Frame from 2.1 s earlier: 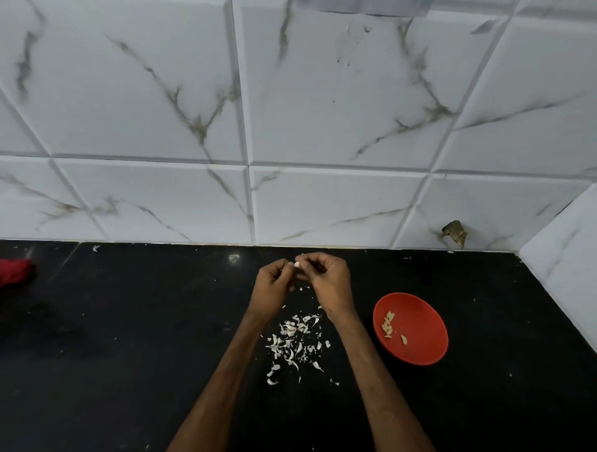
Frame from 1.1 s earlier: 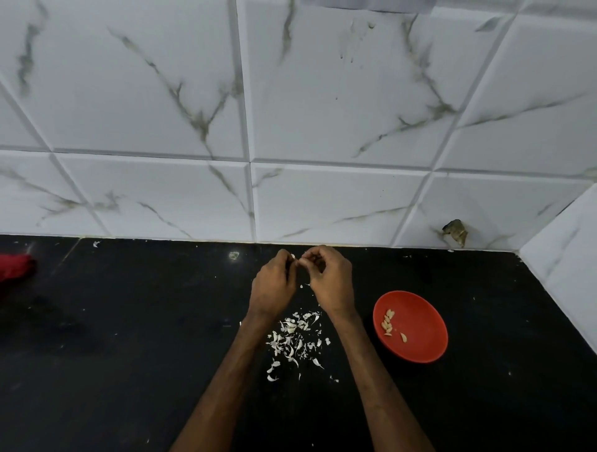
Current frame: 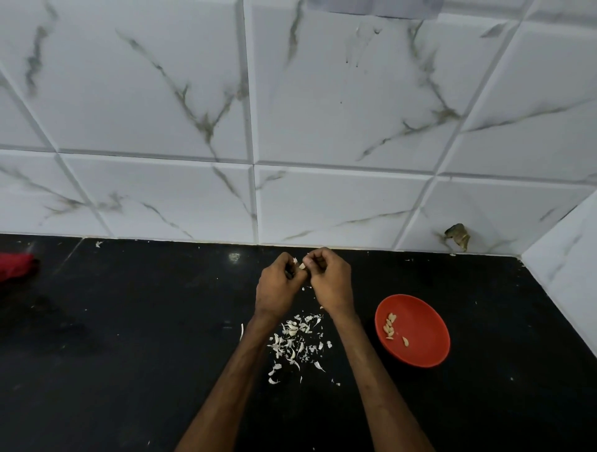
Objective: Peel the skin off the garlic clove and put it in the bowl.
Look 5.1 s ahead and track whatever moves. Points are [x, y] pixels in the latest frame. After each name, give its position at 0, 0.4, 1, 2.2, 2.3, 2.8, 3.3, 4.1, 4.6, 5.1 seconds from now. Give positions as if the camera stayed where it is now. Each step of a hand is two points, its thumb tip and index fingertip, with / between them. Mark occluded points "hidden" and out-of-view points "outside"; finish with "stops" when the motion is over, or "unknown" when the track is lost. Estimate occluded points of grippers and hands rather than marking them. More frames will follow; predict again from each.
garlic clove: [301, 266] [301, 266] [295, 264] [298, 263] [303, 262] [309, 259] [321, 258] [314, 253] [377, 304] [405, 342]
left hand: [305, 268]/[294, 274] [299, 269]/[295, 276] [300, 268]/[293, 276] [289, 264]/[290, 272] [288, 264]/[291, 272] [289, 287]/[281, 287] [294, 257]/[287, 284] [309, 255]/[305, 247] [336, 286]/[338, 296] [287, 342]/[286, 329]
right hand: [307, 260]/[306, 258] [310, 262]/[307, 260] [306, 266]/[301, 264] [302, 265]/[299, 251] [305, 264]/[301, 254] [310, 265]/[309, 257] [322, 262]/[325, 254] [317, 261]/[321, 254] [373, 308]/[383, 299] [337, 321]/[330, 312]

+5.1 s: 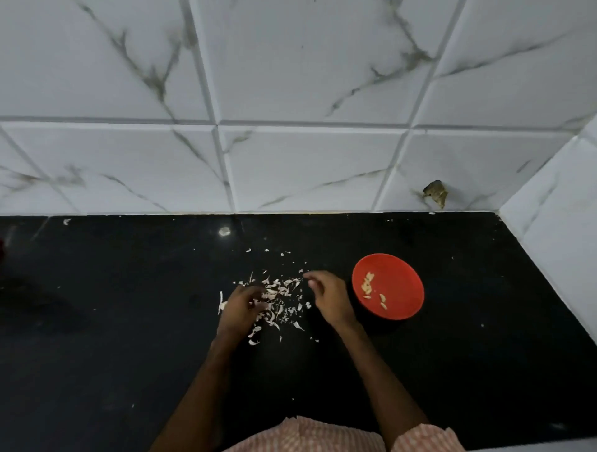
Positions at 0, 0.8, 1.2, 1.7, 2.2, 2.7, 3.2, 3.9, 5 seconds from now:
garlic clove: hidden hidden hidden [289, 290] [271, 288] [273, 281] [269, 279] [263, 272] [261, 264]
left hand: [265, 306]/[264, 293] [243, 299]/[248, 298] [245, 289]/[252, 293] [249, 288]/[256, 289] [261, 285]/[263, 285] [269, 281]/[264, 289] [267, 281]/[270, 291] [258, 273]/[257, 285] [259, 269]/[261, 274]
right hand: [313, 282]/[306, 274] [277, 299]/[266, 286] [283, 295]/[280, 292] [289, 294]/[287, 290] [276, 291]/[271, 286] [276, 282]/[272, 284] [266, 280]/[274, 290] [270, 273]/[266, 283] [276, 275]/[273, 261]

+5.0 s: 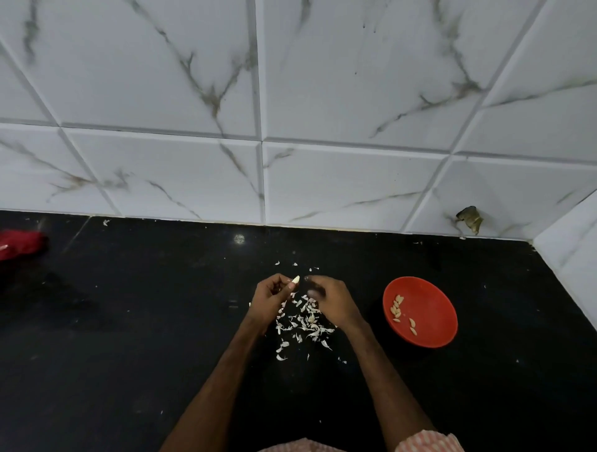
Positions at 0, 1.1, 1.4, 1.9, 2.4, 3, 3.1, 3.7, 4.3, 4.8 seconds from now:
garlic clove: [296, 280] [305, 270] [304, 267] [301, 263] [313, 256] [307, 257] [306, 256] [300, 251] [352, 272] [400, 306]
left hand: [293, 285]/[295, 289] [304, 271]/[304, 287] [300, 267]/[306, 278] [295, 257]/[298, 274] [299, 264]/[298, 268] [306, 262]/[298, 247] [304, 261]/[294, 247] [299, 255]/[289, 243] [315, 268]/[310, 262] [302, 303]/[303, 300]
right hand: [308, 291]/[306, 277] [306, 264]/[311, 279] [304, 261]/[309, 271] [307, 253]/[304, 271] [319, 249]/[314, 266] [311, 261]/[308, 263] [312, 259]/[308, 264] [306, 256]/[304, 257] [354, 281]/[358, 277] [398, 311]/[394, 301]

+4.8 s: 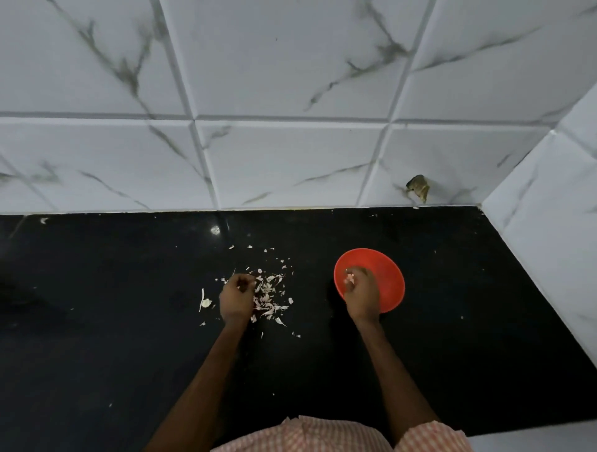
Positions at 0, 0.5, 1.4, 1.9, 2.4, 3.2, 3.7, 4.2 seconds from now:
garlic clove: hidden hidden [253, 291] [249, 287] [251, 285] [250, 285] [243, 276] [244, 272]
left hand: [254, 284]/[254, 280] [239, 318]/[244, 314] [253, 294]/[249, 292] [246, 289]/[240, 293] [248, 286]/[243, 292] [246, 286]/[243, 289] [240, 280]/[236, 284] [239, 274]/[238, 284]
right hand: [348, 282]/[345, 273] [272, 312]/[255, 299] [256, 291]/[258, 285] [254, 290]/[252, 297] [250, 288]/[255, 293] [253, 286]/[252, 291] [240, 279]/[245, 286] [244, 276]/[246, 279]

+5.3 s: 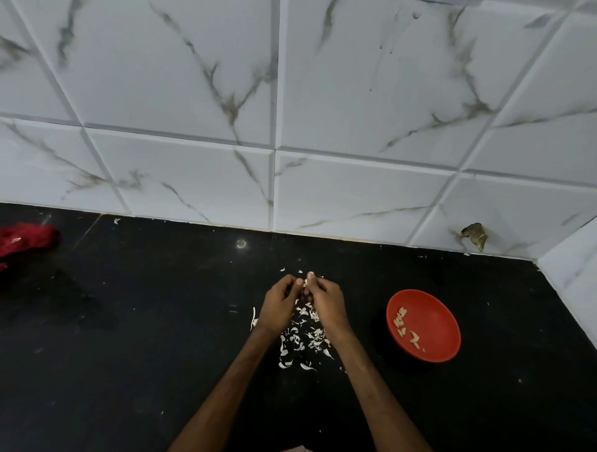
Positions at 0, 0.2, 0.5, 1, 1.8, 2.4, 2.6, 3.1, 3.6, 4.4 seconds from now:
garlic clove: [305, 282] [308, 284] [306, 282] [303, 277] [296, 278] [301, 278] [302, 280] [298, 279] [300, 278] [297, 268]
left hand: [300, 282]/[304, 293] [300, 284]/[305, 292] [303, 284]/[306, 283] [299, 282]/[301, 281] [291, 279]/[292, 279] [295, 280]/[298, 279] [296, 280]/[298, 277] [293, 278]/[296, 276] [296, 277]/[300, 276] [291, 268]/[297, 269]
right hand: [308, 273]/[302, 295] [312, 275]/[303, 296] [309, 274]/[302, 297] [310, 274]/[301, 281] [312, 276]/[307, 270] [301, 283]/[300, 286] [301, 283]/[301, 285] [301, 279]/[298, 281] [302, 279]/[302, 281] [314, 274]/[308, 278]

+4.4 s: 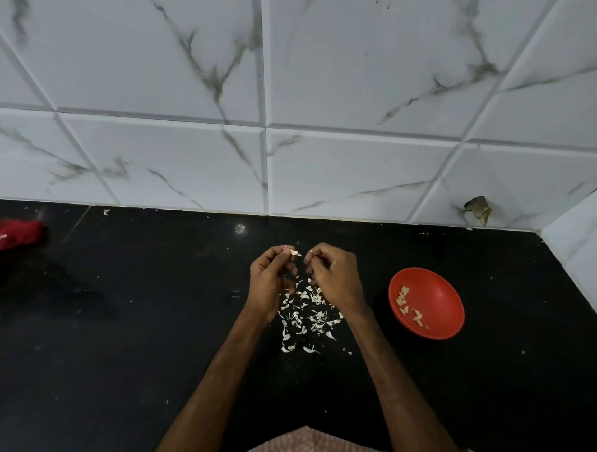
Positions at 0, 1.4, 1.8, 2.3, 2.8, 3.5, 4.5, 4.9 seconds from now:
garlic clove: [295, 253] [306, 248] [304, 244] [304, 241] [298, 238] stops
left hand: [288, 252]/[295, 253] [303, 247]/[304, 251] [297, 243]/[302, 248] [298, 242]/[302, 238] [292, 239]/[297, 240] [294, 239]/[299, 243] [292, 240]/[293, 245] [291, 241]/[292, 245]
right hand: [313, 258]/[306, 262] [307, 251]/[308, 251] [306, 245]/[306, 249] [307, 243]/[307, 246] [317, 248]/[316, 243] [306, 239]/[305, 234] [299, 242]/[298, 236] [301, 241]/[299, 237]

